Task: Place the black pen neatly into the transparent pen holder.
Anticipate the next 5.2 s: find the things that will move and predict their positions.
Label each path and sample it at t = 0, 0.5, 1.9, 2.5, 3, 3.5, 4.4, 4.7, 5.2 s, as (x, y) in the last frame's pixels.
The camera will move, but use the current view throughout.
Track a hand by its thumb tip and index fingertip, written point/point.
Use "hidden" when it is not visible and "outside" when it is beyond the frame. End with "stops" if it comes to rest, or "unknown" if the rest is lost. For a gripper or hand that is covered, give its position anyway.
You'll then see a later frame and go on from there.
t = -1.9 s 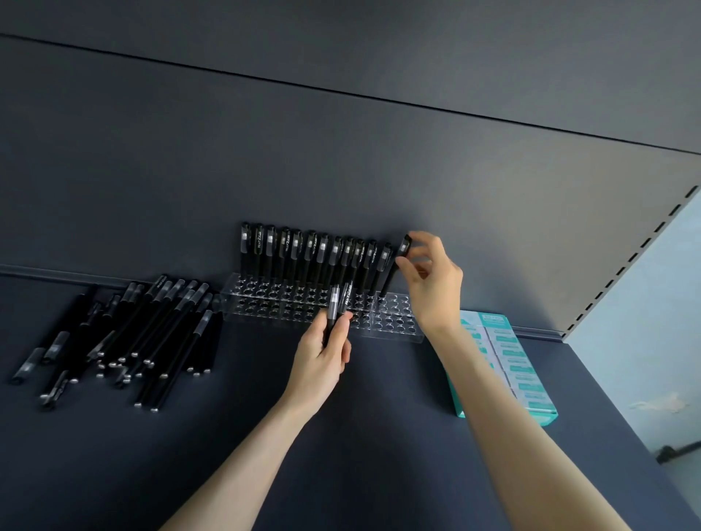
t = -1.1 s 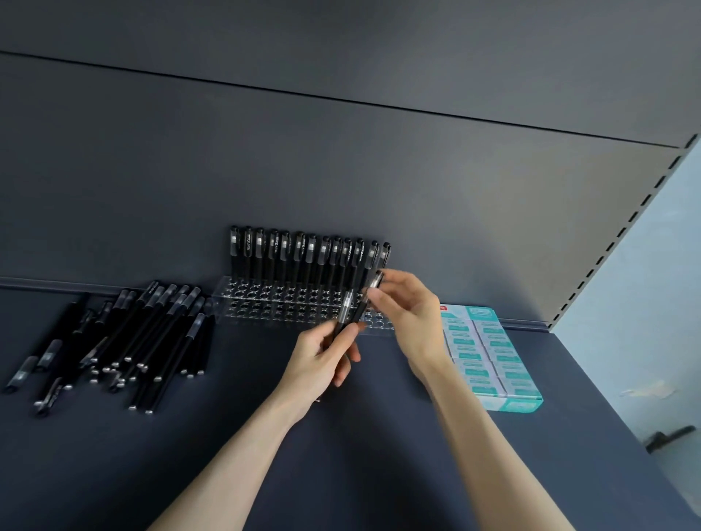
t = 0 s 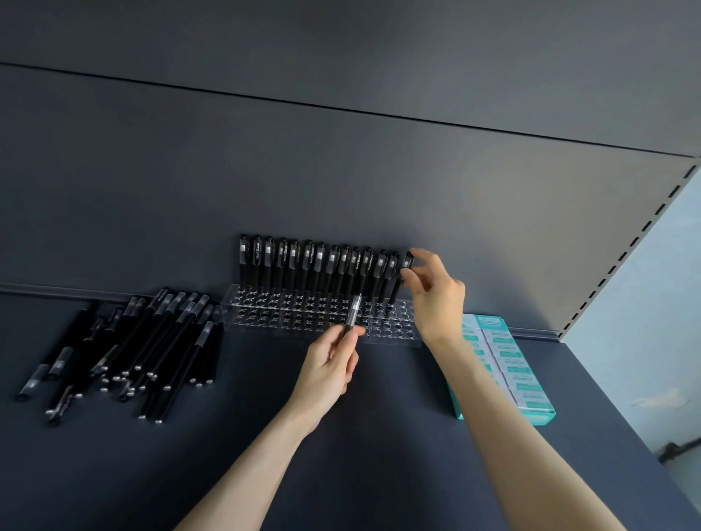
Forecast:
black capped pen: (349, 327) (363, 329) (414, 277) stops
black capped pen: hidden hidden hidden hidden hidden hidden (188, 315) (188, 303) (340, 354)
black capped pen: hidden hidden hidden hidden hidden hidden (135, 315) (138, 298) (286, 331)
black capped pen: hidden hidden hidden hidden hidden hidden (131, 308) (130, 293) (277, 328)
left hand: (354, 328)/(367, 330) (363, 338)/(378, 344) (348, 318)/(347, 311) (348, 319)/(343, 310) (171, 344)/(167, 331) (149, 323)/(137, 311) (135, 309)/(132, 325) (135, 294)/(147, 308) (312, 324)/(305, 340)
right hand: (407, 267)/(411, 250) (380, 302)/(387, 293) (426, 266)/(427, 248) (417, 277)/(422, 257) (255, 327)/(253, 323) (166, 325)/(199, 312) (174, 318)/(174, 334) (180, 312)/(176, 316) (343, 359)/(332, 358)

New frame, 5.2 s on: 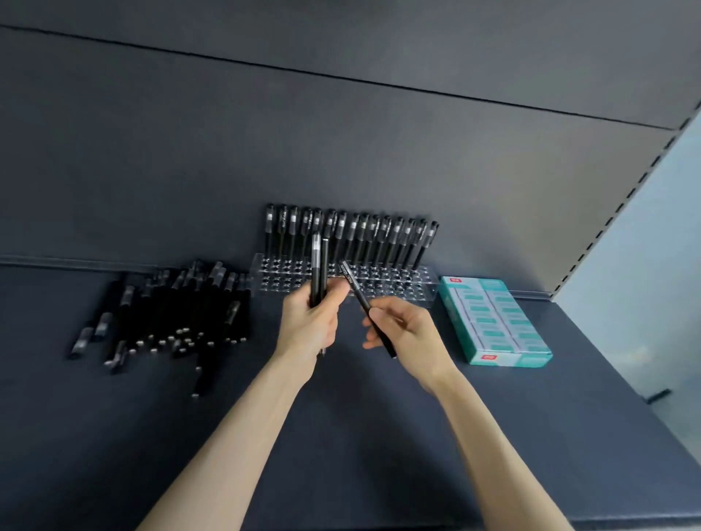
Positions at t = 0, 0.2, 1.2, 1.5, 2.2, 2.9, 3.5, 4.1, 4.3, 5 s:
black capped pen: (368, 310) (405, 325) (451, 231) (437, 243) stops
black capped pen: (324, 288) (357, 290) (370, 288) (369, 288) (380, 290) (267, 283) (286, 259) (292, 225) (280, 224) (271, 242)
black capped pen: (315, 285) (348, 286) (363, 289) (362, 288) (372, 292) (208, 257) (236, 292) (221, 277) (226, 274) (230, 270)
left hand: (347, 281)/(342, 295) (387, 281)/(383, 294) (384, 286)/(393, 293) (383, 286)/(393, 293) (392, 291)/(401, 299) (251, 268)/(239, 271) (250, 296)/(253, 311) (222, 272)/(241, 282) (219, 270)/(240, 277) (222, 271)/(241, 271)
right hand: (373, 312)/(363, 312) (406, 319)/(395, 317) (455, 225)/(472, 194) (443, 239)/(451, 215) (425, 257)/(431, 250) (294, 292)/(294, 277) (259, 273)/(268, 270) (292, 211)/(305, 181) (280, 213)/(287, 182) (271, 225)/(272, 210)

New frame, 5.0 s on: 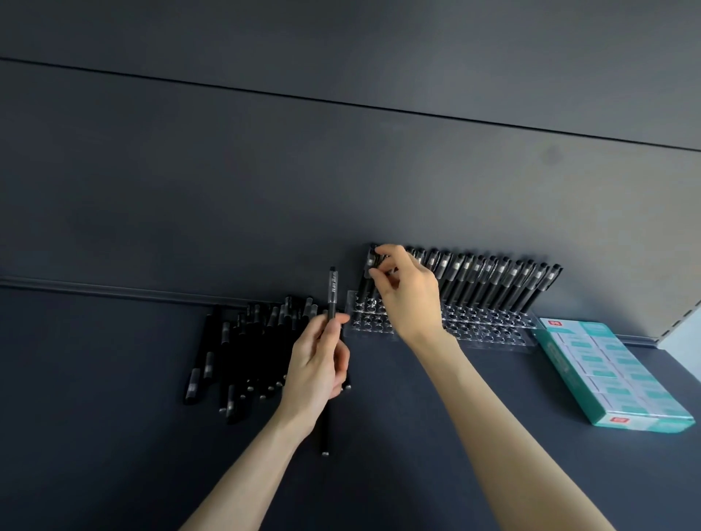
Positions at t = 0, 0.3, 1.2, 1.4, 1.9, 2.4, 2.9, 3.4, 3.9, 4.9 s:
black capped pen: (332, 311) (365, 317) (394, 263) (385, 269) (381, 280) stops
left hand: (336, 317)/(352, 317) (358, 336)/(374, 336) (373, 309)/(354, 293) (374, 310)/(354, 292) (371, 312)/(353, 292) (283, 339)/(252, 319) (279, 336)/(255, 322) (292, 319)/(264, 315) (279, 317)/(268, 334) (276, 297)/(269, 313)
right hand: (376, 266)/(377, 251) (373, 291)/(376, 274) (400, 244)/(412, 224) (389, 252)/(396, 231) (384, 269)/(386, 246) (314, 326)/(316, 317) (293, 327)/(311, 319) (310, 321)/(307, 323) stops

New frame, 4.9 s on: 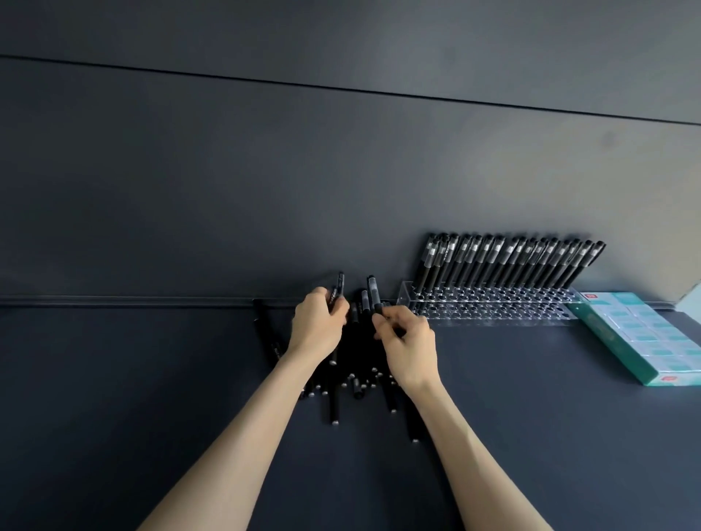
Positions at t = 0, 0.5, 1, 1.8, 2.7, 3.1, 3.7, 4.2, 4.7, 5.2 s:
black capped pen: (379, 311) (464, 312) (502, 286) (452, 267) stops
black capped pen: (338, 303) (418, 292) (438, 314) (424, 308) (470, 300) (505, 249) (463, 261) (461, 267) stops
black capped pen: (331, 315) (410, 334) (431, 340) (427, 348) (448, 354) (437, 355) (438, 338) (439, 328) (466, 312) (495, 252)
left hand: (339, 294)/(333, 310) (440, 287)/(443, 301) (466, 308)/(463, 317) (445, 308)/(455, 306) (487, 320)/(493, 317) (452, 319)/(465, 317) (456, 313)/(465, 310) (460, 315)/(471, 310) (479, 328)/(482, 319) (449, 295)/(400, 269)
right hand: (375, 312)/(373, 314) (470, 305)/(483, 264) (512, 265)/(535, 234) (465, 250)/(467, 232) (490, 277)/(496, 260) (518, 233)/(538, 215) (474, 245)/(483, 226) (479, 258)/(480, 244) (490, 294)/(494, 271) (517, 235)/(526, 212)

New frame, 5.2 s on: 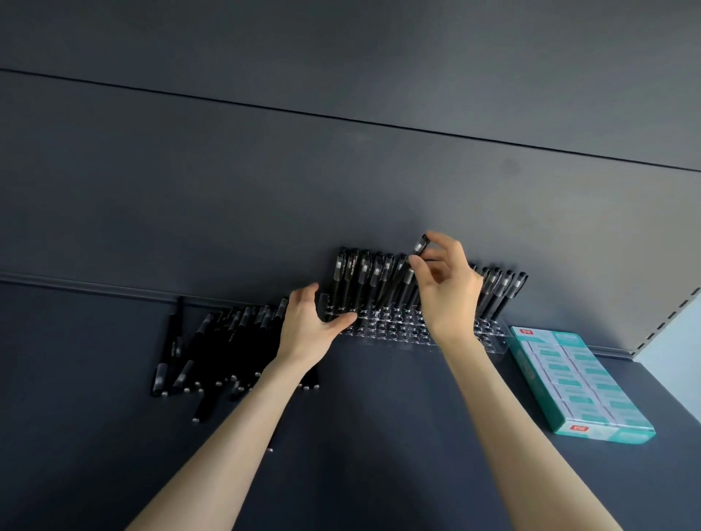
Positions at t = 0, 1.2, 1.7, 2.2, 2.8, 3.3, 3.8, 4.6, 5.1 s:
black capped pen: (405, 272) (385, 286) stops
black capped pen: hidden hidden hidden (274, 322) (266, 313) (334, 326) (437, 322) (413, 269) (397, 284)
black capped pen: hidden hidden hidden hidden (209, 312) (290, 314) (400, 353) (373, 321) (370, 318)
black capped pen: hidden hidden hidden hidden (203, 318) (280, 328) (382, 363) (363, 335) (361, 333)
left hand: (354, 310)/(316, 280) (339, 318)/(318, 300) (243, 339)/(205, 326) (236, 335)/(218, 322) (213, 306)/(217, 314) (307, 314)/(307, 332) (412, 362)/(397, 372) (378, 323)/(379, 332) (374, 321)/(377, 332)
right hand: (415, 254)/(425, 232) (385, 288)/(391, 266) (279, 333)/(286, 319) (259, 325)/(288, 319) (264, 314)/(264, 327) (331, 320)/(344, 293) (439, 306)/(457, 280) (417, 257)/(426, 231) (401, 276)/(403, 257)

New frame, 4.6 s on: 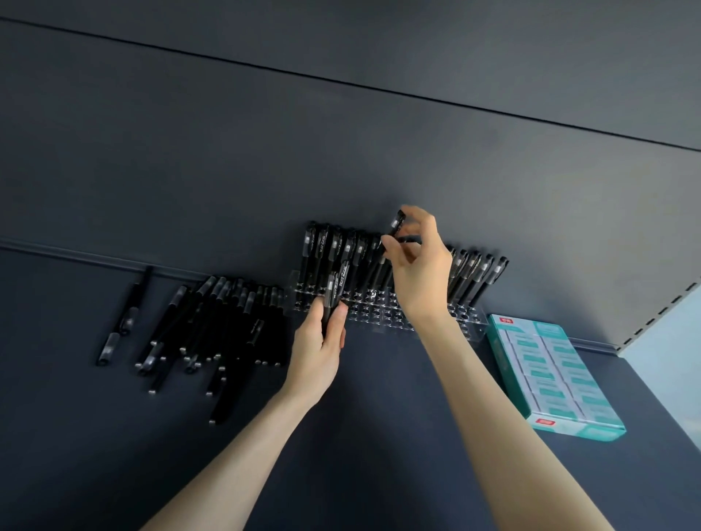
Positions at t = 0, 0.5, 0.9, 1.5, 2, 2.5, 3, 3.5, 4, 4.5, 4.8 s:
black capped pen: (383, 247) (369, 264) stops
black capped pen: (336, 300) (335, 298) (346, 303) (391, 275) (389, 254) (381, 267) stops
black capped pen: (326, 314) (325, 313) (332, 313) (336, 318) (330, 310) (336, 308) (370, 307) (416, 259) (394, 270) stops
left hand: (343, 303)/(345, 312) (339, 300)/(343, 312) (346, 303)/(352, 320) (357, 309)/(360, 316) (337, 302)/(346, 313) (344, 304)/(351, 311) (364, 320)/(369, 325) (336, 291)/(283, 262) (337, 289)/(290, 265) (338, 289)/(288, 262) (272, 300)/(251, 284)
right hand: (388, 235)/(399, 208) (373, 255)/(376, 235) (381, 258)/(385, 254) (400, 258)/(419, 234) (393, 240)/(405, 218) (389, 261)/(395, 240) (376, 295)/(381, 273) (431, 243)/(440, 220) (405, 257)/(410, 236) (402, 270)/(406, 249) (340, 295)/(337, 289)

